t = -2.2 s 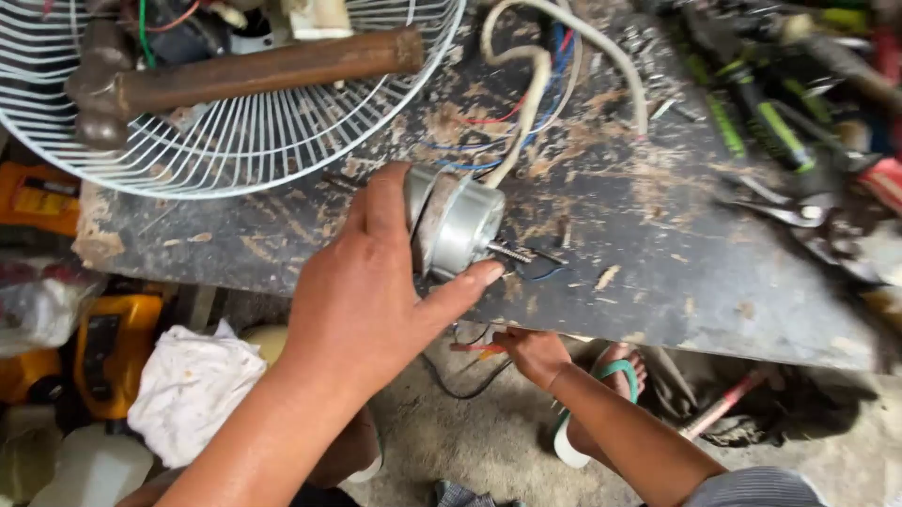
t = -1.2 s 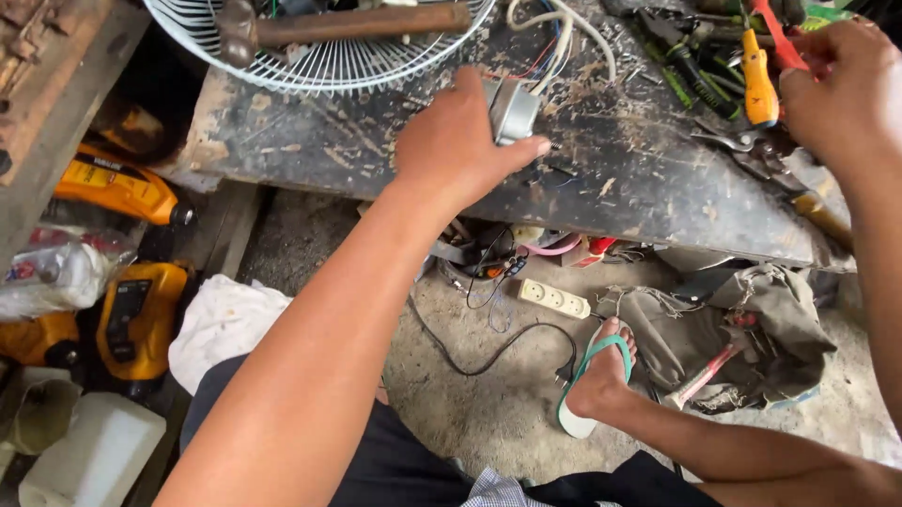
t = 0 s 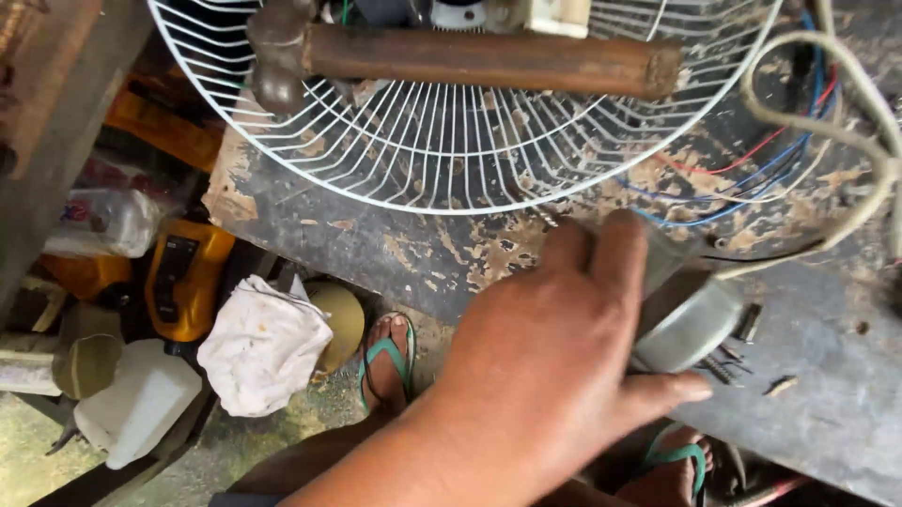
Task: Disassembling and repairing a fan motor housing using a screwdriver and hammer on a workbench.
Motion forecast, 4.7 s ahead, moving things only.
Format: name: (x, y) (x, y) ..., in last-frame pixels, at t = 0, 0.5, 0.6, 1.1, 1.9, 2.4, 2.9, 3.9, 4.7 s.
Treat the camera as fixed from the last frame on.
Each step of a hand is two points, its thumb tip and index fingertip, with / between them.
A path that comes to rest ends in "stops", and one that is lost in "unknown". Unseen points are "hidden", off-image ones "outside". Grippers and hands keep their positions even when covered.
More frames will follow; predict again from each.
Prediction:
silver fan motor with wires: (676, 307) (672, 326) (683, 332) (765, 290) (773, 288) (758, 284) (774, 276) (773, 281) (775, 267)
red toothbrush: hidden hidden (537, 420) outside outside outside (823, 368) outside outside
left hand: (710, 405)/(631, 260) (719, 419)/(623, 228) (729, 421)/(640, 230) (794, 351)/(738, 198) (771, 383)/(727, 197) (720, 361)/(686, 253) (729, 365)/(724, 193) (766, 352)/(752, 177) (787, 340)/(709, 172)

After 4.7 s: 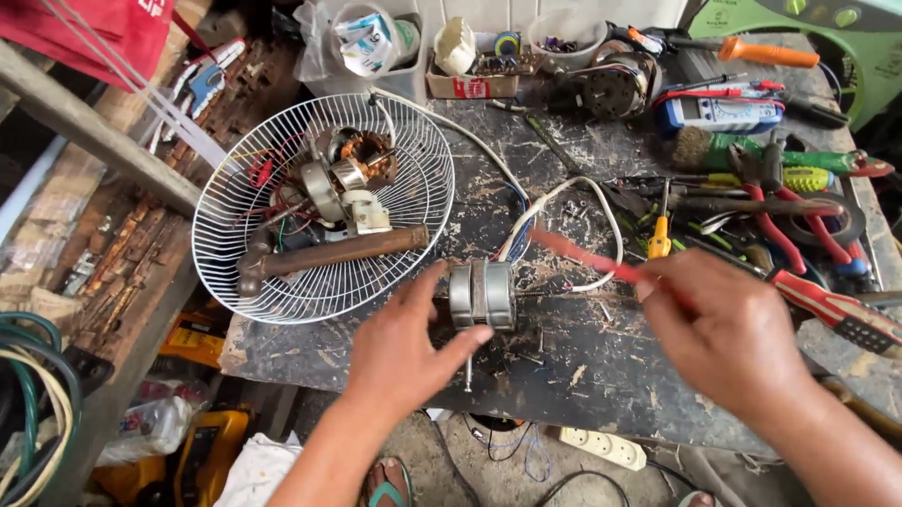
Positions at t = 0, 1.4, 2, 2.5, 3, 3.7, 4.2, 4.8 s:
silver fan motor with wires: (481, 296) (483, 295) (480, 296) (479, 300) (494, 282) (502, 275) stops
red toothbrush: (599, 262) (567, 270) (601, 306) (608, 282) (640, 234) (611, 272) (601, 285) (620, 256)
left hand: (489, 328)/(439, 263) (413, 342)/(405, 322) (463, 335)/(459, 266) (465, 338)/(458, 270) (490, 305)/(481, 254) (499, 313)/(489, 247) (508, 303)/(483, 258) (490, 311)/(490, 247)
right hand: (647, 296)/(630, 285) (608, 290)/(610, 281) (647, 305)/(645, 293) (649, 294)/(651, 289) (676, 282)/(677, 277) (648, 295)/(642, 306) (648, 303)/(642, 309) (664, 286)/(656, 306)

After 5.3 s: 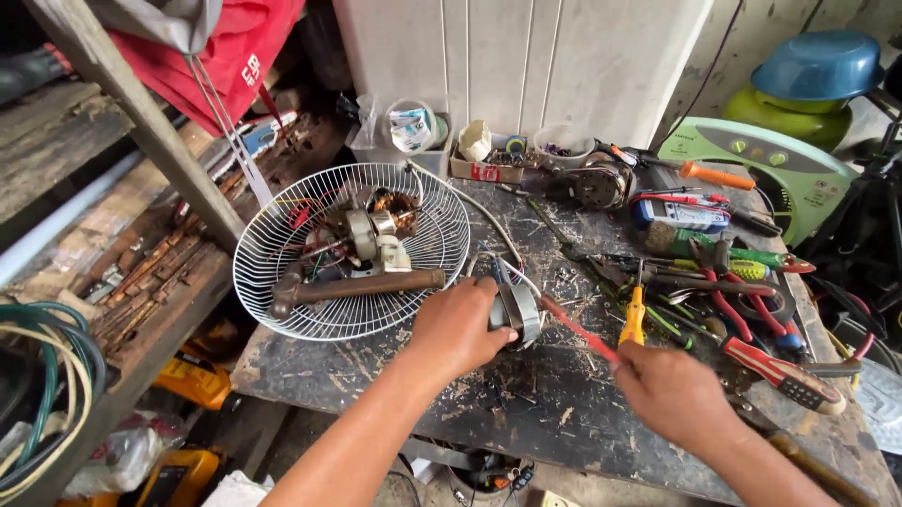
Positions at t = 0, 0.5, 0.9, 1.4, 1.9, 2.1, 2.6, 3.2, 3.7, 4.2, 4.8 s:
red toothbrush: (585, 335) (606, 276) (593, 291) (595, 340) (582, 331) (565, 310) (575, 312) (575, 317) (560, 322) (570, 301) (574, 300)
left hand: (511, 337)/(490, 298) (513, 339)/(492, 300) (512, 338)/(492, 303) (529, 339)/(495, 291) (526, 339)/(495, 285) (530, 337)/(499, 293) (529, 325)/(500, 283) (521, 338)/(495, 296) (519, 344)/(496, 298) (456, 332)/(491, 291) (450, 330)/(488, 290)
right hand: (623, 357)/(628, 372) (638, 320)/(632, 318) (611, 351)/(613, 354) (633, 382)/(618, 351) (616, 382)/(596, 339) (607, 372)/(582, 333) (615, 362)/(593, 319) (618, 383)/(597, 332) (609, 380)/(586, 331) (604, 369)/(586, 325) (613, 374)/(592, 317)

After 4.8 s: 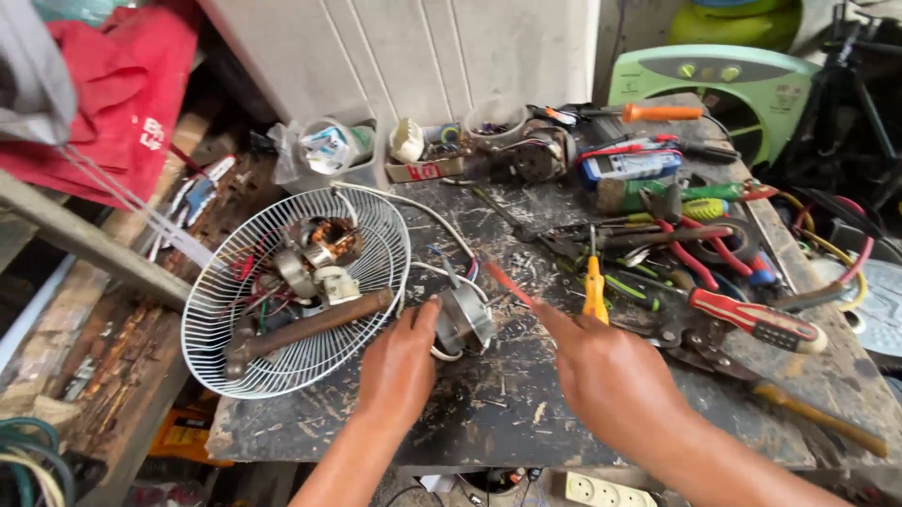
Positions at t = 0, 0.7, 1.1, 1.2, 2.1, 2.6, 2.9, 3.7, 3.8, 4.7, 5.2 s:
red toothbrush: (517, 292) (529, 287) (522, 287) (517, 301) (536, 303) (528, 305) (520, 329) (527, 310) (529, 305) stops
left hand: (402, 351)/(432, 301) (414, 352)/(433, 304) (399, 355)/(436, 293) (403, 350)/(436, 295) (408, 358)/(441, 292) (408, 358)/(440, 294) (408, 354)/(439, 293) (403, 363)/(436, 296) (405, 364)/(437, 295) (408, 360)/(438, 291) (416, 362)/(439, 294)
right hand: (571, 361)/(540, 306) (575, 346)/(549, 304) (565, 348)/(543, 298) (574, 378)/(538, 319) (586, 377)/(562, 326) (574, 376)/(551, 330) (577, 376)/(545, 323) (577, 370)/(545, 330) (577, 364)/(549, 322) stops

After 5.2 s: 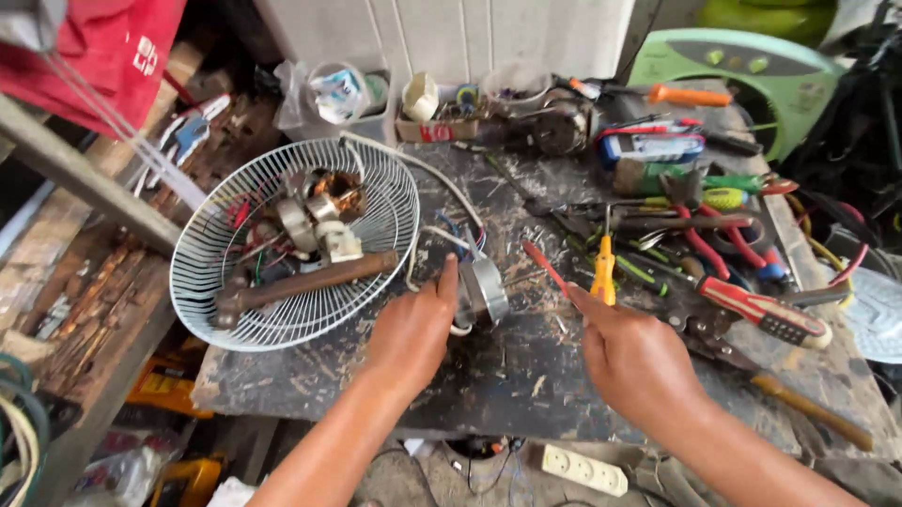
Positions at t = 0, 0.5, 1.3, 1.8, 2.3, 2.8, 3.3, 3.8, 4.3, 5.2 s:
red toothbrush: (551, 270) (558, 260) (555, 267) (557, 280) (562, 265) (556, 270) (536, 283) (589, 244) (538, 302) (589, 224)
right hand: (592, 334)/(569, 294) (590, 334)/(563, 301) (599, 330)/(574, 290) (605, 331)/(579, 290) (595, 333)/(574, 297) (602, 330)/(578, 286) (595, 333)/(568, 292) (622, 314)/(603, 272) (593, 349)/(566, 306) (619, 317)/(613, 280)

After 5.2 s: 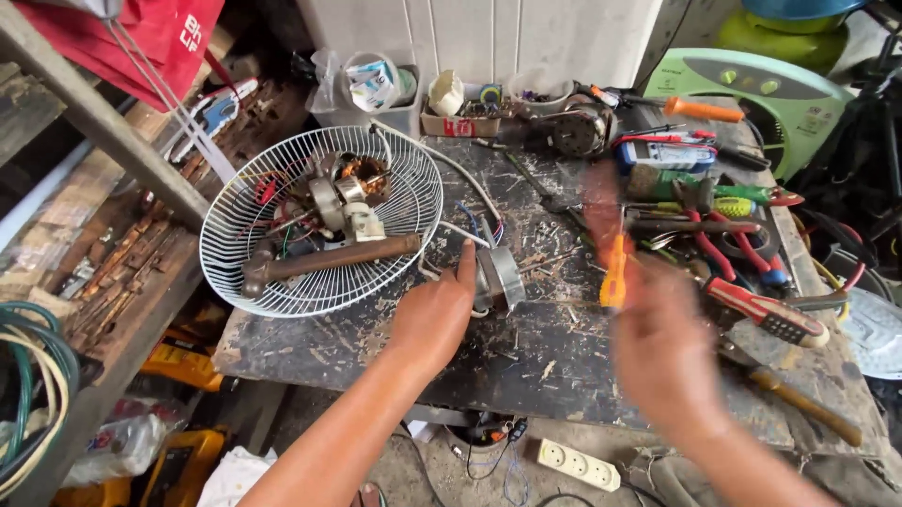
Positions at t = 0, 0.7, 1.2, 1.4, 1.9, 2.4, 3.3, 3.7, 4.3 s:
red toothbrush: (606, 225) (550, 304) (583, 274) (547, 303) (574, 274) (555, 285) (562, 289) (561, 283) (564, 280)
left hand: (439, 312)/(469, 243) (438, 305)/(467, 244) (433, 306)/(468, 245) (429, 308)/(469, 244) (423, 311)/(468, 245) (429, 315)/(466, 247) (465, 297)/(423, 331) (449, 315)/(444, 304) (433, 301)/(452, 299)
right hand: (630, 313)/(626, 279) (611, 353)/(600, 326) (605, 333)/(595, 291) (588, 354)/(571, 316) (603, 332)/(590, 299) (604, 340)/(579, 312) (600, 348)/(583, 316) (597, 341)/(577, 311) (601, 339)/(588, 305)

